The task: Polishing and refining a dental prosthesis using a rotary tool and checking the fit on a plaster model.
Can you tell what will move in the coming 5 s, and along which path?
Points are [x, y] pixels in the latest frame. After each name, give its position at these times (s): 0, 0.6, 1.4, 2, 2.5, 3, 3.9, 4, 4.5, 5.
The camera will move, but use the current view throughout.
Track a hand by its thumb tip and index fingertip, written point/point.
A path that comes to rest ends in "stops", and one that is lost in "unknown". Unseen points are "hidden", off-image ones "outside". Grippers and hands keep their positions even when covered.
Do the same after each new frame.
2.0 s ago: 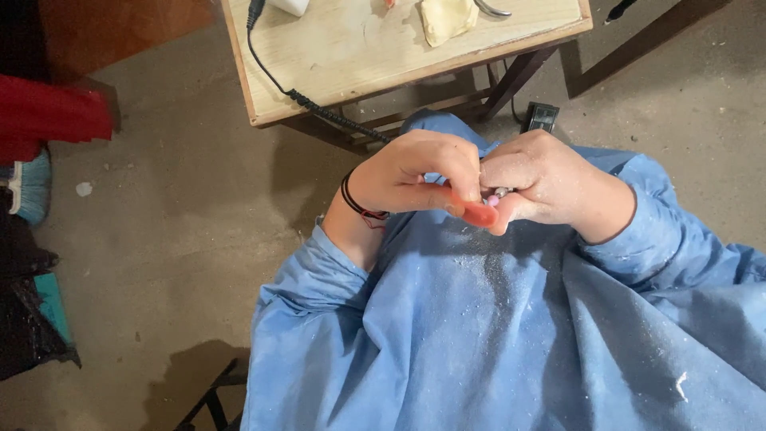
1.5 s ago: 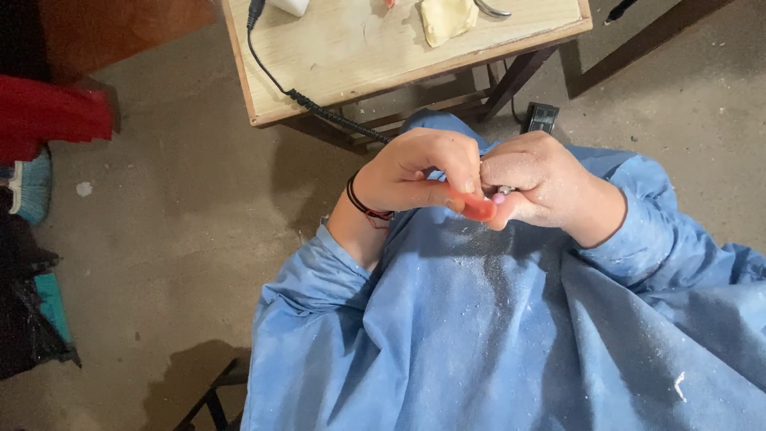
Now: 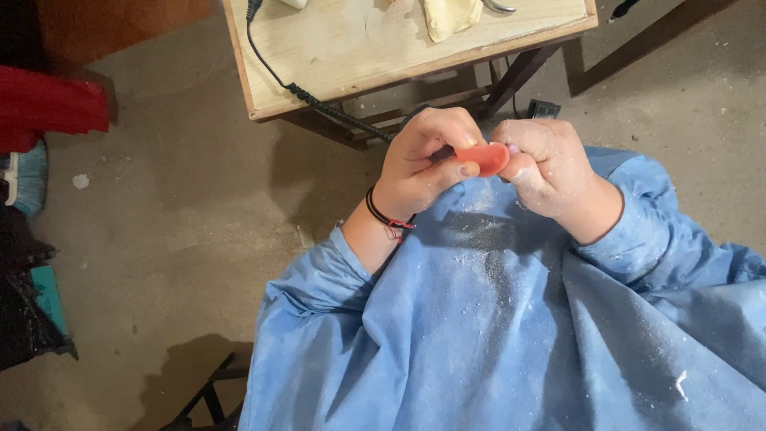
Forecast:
pink denture with teeth: [483, 158] [486, 148] [488, 146] [487, 174] [483, 186] [486, 182] [482, 199] [483, 197] [488, 178] [491, 165]
corded rotary tool with pink bur: [517, 151] [520, 146] [524, 142] [526, 161] [518, 171] [522, 173] [506, 180] [508, 180] [523, 167] [530, 159]
left hand: [474, 165]/[469, 147] [478, 161]/[468, 138] [477, 154]/[470, 131] [476, 177]/[478, 161] [471, 186]/[480, 176] [474, 182]/[478, 167] [477, 197]/[488, 187] [477, 195]/[488, 186] [478, 181]/[487, 163] [481, 169]/[483, 149]
right hand: [504, 147]/[505, 170] [511, 132]/[509, 165] [511, 146]/[512, 156] [500, 186]/[517, 165] [495, 200]/[508, 175] [497, 203]/[516, 174] [499, 224]/[482, 174] [501, 219]/[483, 173] [503, 197]/[509, 172] [508, 181]/[522, 164]

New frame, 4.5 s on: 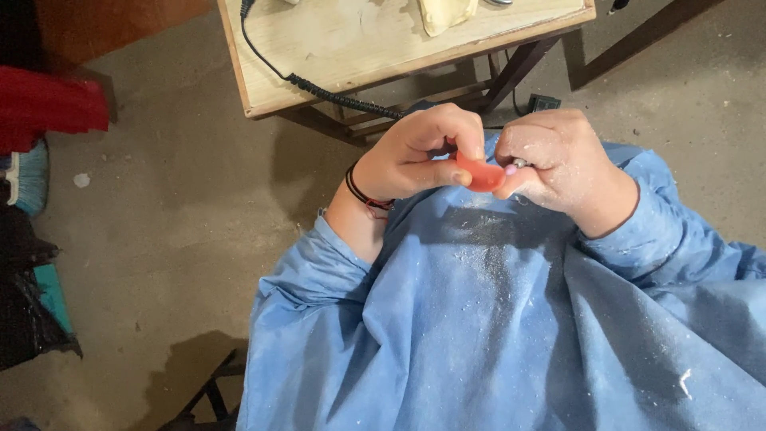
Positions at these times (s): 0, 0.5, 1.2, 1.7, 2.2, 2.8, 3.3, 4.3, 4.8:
pink denture with teeth: [481, 174] [484, 161] [479, 155] [479, 143] [479, 133] [482, 131] [484, 129] [479, 127] [475, 133]
corded rotary tool with pink bur: [518, 163] [525, 154] [514, 146] [517, 138] [520, 132] [522, 126] [531, 123] [520, 122] [556, 120]
left hand: [472, 177]/[481, 159] [474, 165]/[477, 144] [481, 161]/[481, 155] [487, 150]/[484, 145] [483, 146]/[473, 142] [485, 146]/[478, 140] [486, 145]/[473, 138] [484, 141]/[473, 133] [464, 150]/[471, 145]
right hand: [497, 193]/[505, 167] [503, 177]/[517, 159] [492, 165]/[520, 151] [504, 160]/[513, 144] [500, 138]/[518, 139] [502, 129]/[530, 143] [502, 140]/[516, 131] [509, 135]/[516, 142] [517, 117]/[530, 134]

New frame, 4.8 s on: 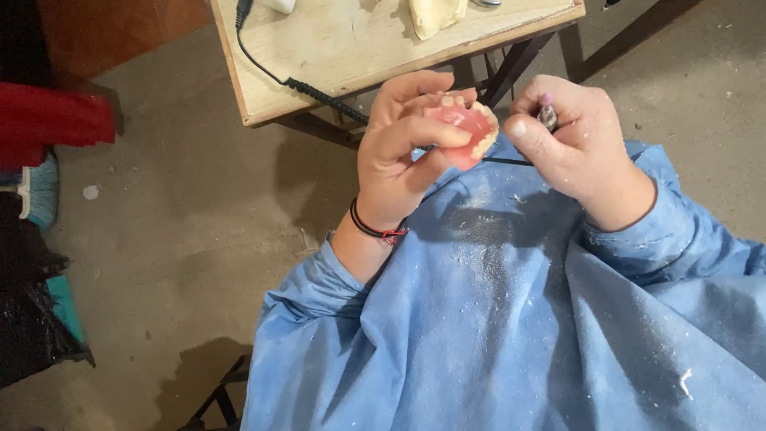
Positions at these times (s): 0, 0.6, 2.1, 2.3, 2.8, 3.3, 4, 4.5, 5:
pink denture with teeth: [464, 132] [462, 148] [465, 164] [471, 154] [482, 156] [487, 181] [462, 167] stops
corded rotary tool with pink bur: [547, 117] [542, 156] [538, 141] [556, 134] [562, 149] [580, 164] [516, 179] stops
left hand: [454, 149]/[461, 144] [452, 150]/[458, 152] [482, 182]/[459, 135] [473, 170]/[460, 121] [476, 170]/[474, 159] [464, 225]/[518, 136] [489, 201]/[444, 117] [490, 199]/[453, 119] [490, 201]/[456, 123]
right hand: [508, 115]/[522, 132] [495, 166]/[502, 173] [498, 143]/[494, 163] [520, 127]/[491, 146] [503, 151]/[497, 139] [520, 175]/[501, 159] [509, 200]/[507, 182] [515, 204]/[509, 183] [512, 210]/[502, 186]

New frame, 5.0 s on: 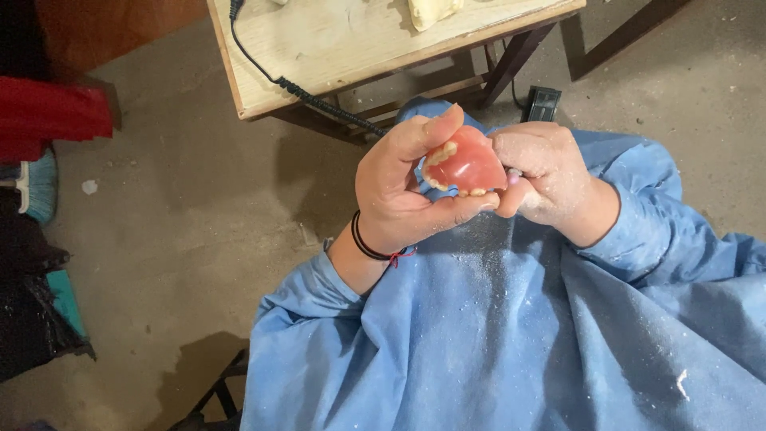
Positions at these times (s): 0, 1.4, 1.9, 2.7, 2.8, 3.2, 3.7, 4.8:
pink denture with teeth: [464, 163] [463, 170] [461, 165] [468, 167] [469, 167] [468, 161] [465, 156] [456, 145]
corded rotary tool with pink bur: [516, 174] [511, 169] [509, 172] [510, 165] [510, 164] [505, 158] [503, 160] [514, 152]
left hand: [489, 195]/[454, 115] [487, 199]/[469, 126] [485, 193]/[465, 122] [489, 199]/[478, 120] [489, 199]/[478, 120] [490, 187]/[474, 112] [486, 183]/[472, 109] [477, 172]/[459, 98]
right hand: [511, 204]/[502, 180] [498, 211]/[482, 181] [500, 206]/[483, 185] [489, 180]/[505, 190] [489, 186]/[496, 190] [487, 175]/[494, 182] [496, 177]/[494, 182] [506, 194]/[510, 164]

